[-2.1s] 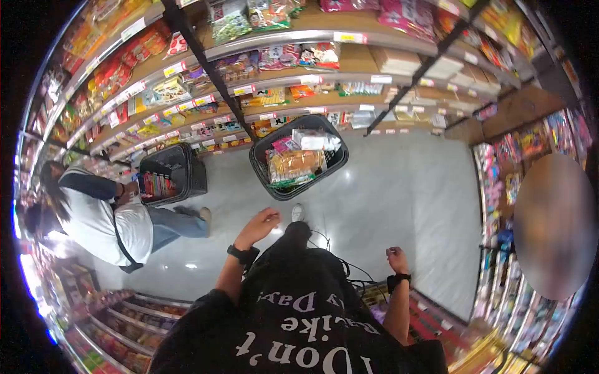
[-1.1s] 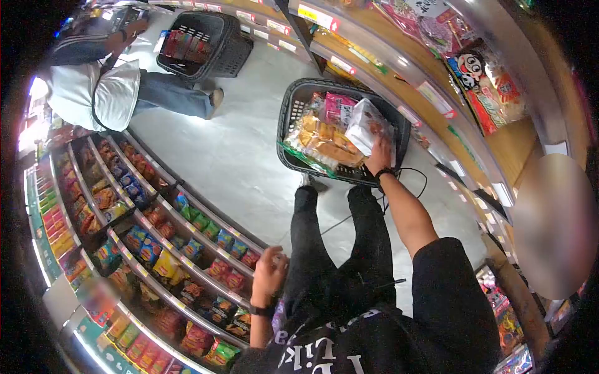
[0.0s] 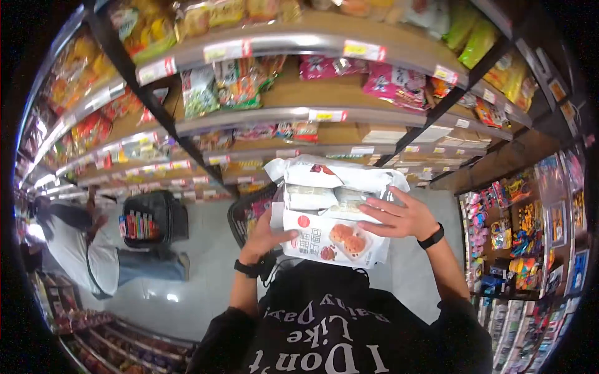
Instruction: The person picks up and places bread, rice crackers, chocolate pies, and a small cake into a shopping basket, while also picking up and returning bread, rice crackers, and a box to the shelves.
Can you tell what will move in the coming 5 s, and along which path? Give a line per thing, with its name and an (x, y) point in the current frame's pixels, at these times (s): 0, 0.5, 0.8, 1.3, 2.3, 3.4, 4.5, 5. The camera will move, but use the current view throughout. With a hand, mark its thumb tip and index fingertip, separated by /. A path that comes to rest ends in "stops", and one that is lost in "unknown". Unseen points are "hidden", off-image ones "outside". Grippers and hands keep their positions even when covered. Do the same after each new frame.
white bag of cranberry bread: (335, 210) (399, 111) (422, 86) (422, 98) (450, 63) (447, 23) (438, 16) (435, 25)
left hand: (296, 232)/(288, 207) (379, 130)/(359, 110) (413, 99)/(393, 82) (422, 112)/(425, 70) (447, 51)/(433, 35) (442, 24)/(432, 10) (429, 26)/(422, 14) (291, 132)/(294, 125)
right hand: (380, 218)/(361, 220) (463, 143)/(451, 115) (469, 119)/(464, 93) (436, 127)/(447, 96) (461, 103)/(450, 90) (460, 38)/(448, 32) (440, 36)/(441, 31) (435, 112)/(428, 99)

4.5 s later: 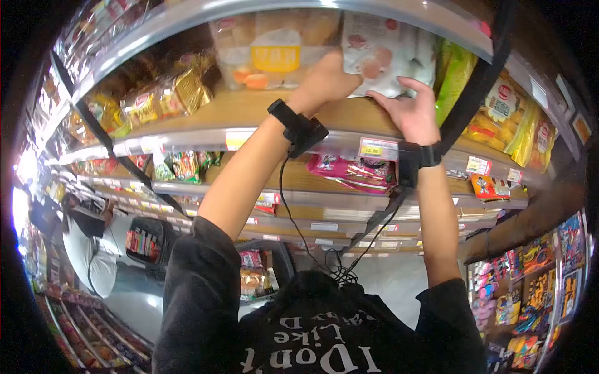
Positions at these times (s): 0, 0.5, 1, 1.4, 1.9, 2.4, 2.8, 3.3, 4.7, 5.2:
white bag of cranberry bread: (386, 56) (385, 69) stops
gold bag of small bread rolls: (254, 281) (254, 281) (227, 275) (231, 274) (207, 264) (196, 259) (150, 219) (146, 195) (102, 115) (115, 88)
left hand: (359, 77)/(353, 60) (192, 221)/(197, 215) (208, 297)/(211, 296) (206, 314)/(210, 314) (196, 274)/(204, 276) (197, 278)/(198, 260) (158, 235)/(155, 220) (154, 228)/(146, 203) (107, 129)/(80, 106) (120, 97)/(79, 92)
right hand: (379, 88)/(394, 78) (336, 214)/(326, 196) (243, 282)/(240, 262) (237, 283)/(235, 266) (210, 263)/(210, 255) (212, 270)/(218, 235) (211, 263)/(216, 217) (210, 229)/(224, 198) (145, 90)/(157, 74) (153, 54)/(165, 43)

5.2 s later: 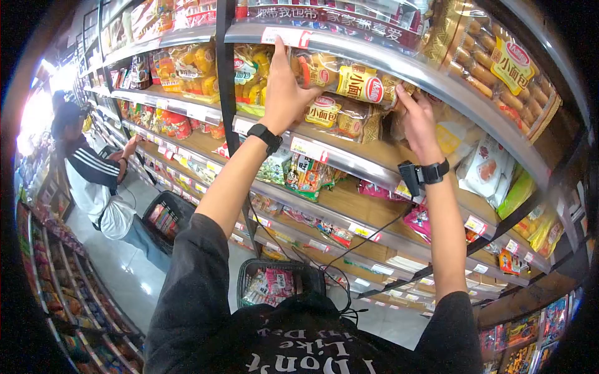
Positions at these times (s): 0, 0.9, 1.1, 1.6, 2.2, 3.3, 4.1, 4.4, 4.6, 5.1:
gold bag of small bread rolls: (348, 80) (345, 84) (336, 84) hidden hidden hidden hidden hidden hidden hidden
pink bag of black rice crackers: (279, 282) (279, 282) (279, 282) (279, 282) (281, 282) (281, 296) (352, 262) (385, 226) (394, 207) (378, 234)
green-edged clear bag of rice crackers: (259, 289) (259, 289) (259, 289) (259, 289) (263, 304) (264, 295) stops
left hand: (323, 85)/(277, 37) (318, 107)/(289, 68) (267, 178)/(252, 162) (251, 305)/(244, 306) (255, 301)/(253, 303) (279, 297)/(279, 296) (339, 254)/(339, 245) (375, 227)/(369, 209) (385, 204)/(383, 183) (363, 254)/(357, 226)
right hand: (401, 87)/(398, 80) (388, 112)/(399, 103) (398, 189)/(402, 171) (315, 293)/(316, 295) (285, 286)/(289, 294) (320, 305)/(319, 308) (376, 271)/(372, 259) (399, 246)/(402, 232) (412, 210)/(414, 199) (395, 252)/(399, 234)

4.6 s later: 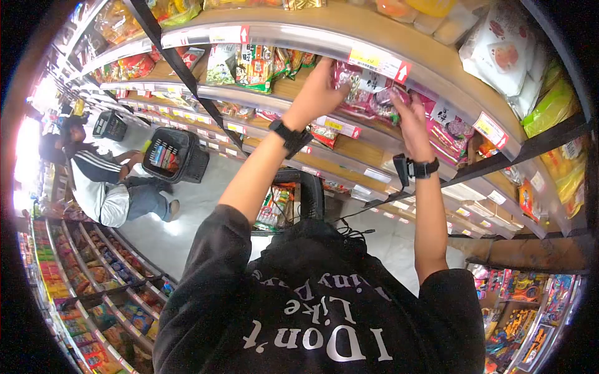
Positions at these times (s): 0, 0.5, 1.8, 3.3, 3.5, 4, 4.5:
pink bag of black rice crackers: (367, 92) (340, 127) (268, 116) (273, 119) stops
green-edged clear bag of rice crackers: (272, 209) (272, 209) (272, 209) (265, 209) (260, 206) (299, 214) (327, 211)
left hand: (348, 86)/(343, 58) (315, 153)/(303, 116) (255, 162)/(253, 153) (251, 213)/(246, 213) (248, 223)/(242, 219) (266, 293)/(259, 276) (291, 316)/(288, 296)
right hand: (393, 95)/(398, 82) (374, 153)/(382, 130) (280, 128)/(296, 120) (329, 302)/(334, 301) (331, 295)/(334, 295) (335, 304)/(338, 280) (338, 320)/(372, 294)

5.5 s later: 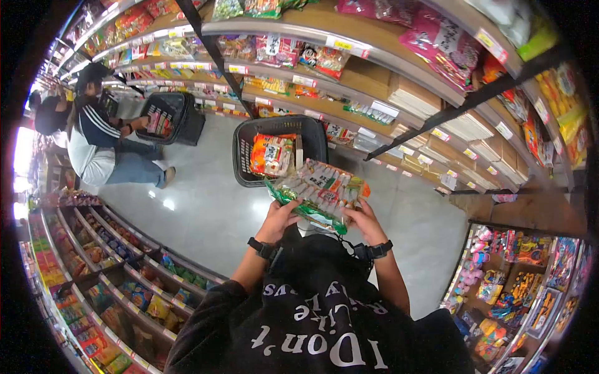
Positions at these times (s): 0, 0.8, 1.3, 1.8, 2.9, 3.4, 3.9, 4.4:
green-edged clear bag of rice crackers: (318, 192) (308, 135) (324, 139) (339, 124) (369, 103) (377, 108) stops
left hand: (299, 200)/(299, 197) (296, 156)/(295, 146) (313, 158)/(313, 153) (323, 139)/(323, 131) (348, 123)/(347, 125) (322, 133)/(322, 138) (262, 157)/(253, 152) (259, 154)/(258, 154)
right hand: (344, 208)/(348, 195) (331, 165)/(342, 154) (347, 162)/(354, 151) (364, 149)/(367, 146) (385, 130)/(385, 130) (369, 126)/(377, 125) (277, 154)/(280, 157) (278, 153)/(284, 154)

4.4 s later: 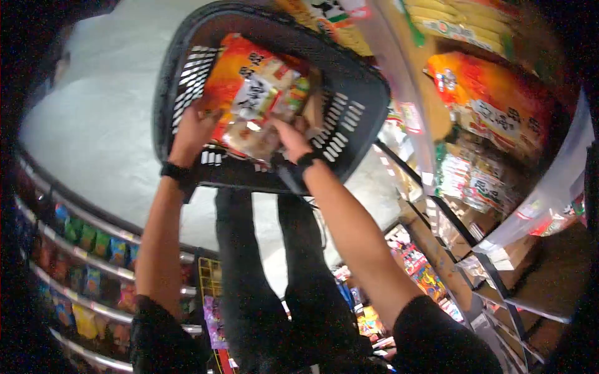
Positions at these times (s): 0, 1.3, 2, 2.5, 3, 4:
red-orange bag of snow rice crackers: (255, 96) (476, 129) (485, 123) (485, 123) (485, 123) hidden
yellow-orange bag of senbei rice crackers: hidden (322, 142) (257, 90) (251, 86) (262, 82) hidden
left hand: (222, 110)/(217, 100) (471, 171)/(482, 123) (252, 100)/(235, 84) (236, 104)/(228, 94) (252, 122)/(238, 110) unknown
right hand: (269, 115)/(275, 110) (470, 166)/(484, 179) (424, 173)/(439, 171) (278, 91)/(279, 96) (286, 94)/(277, 100) outside

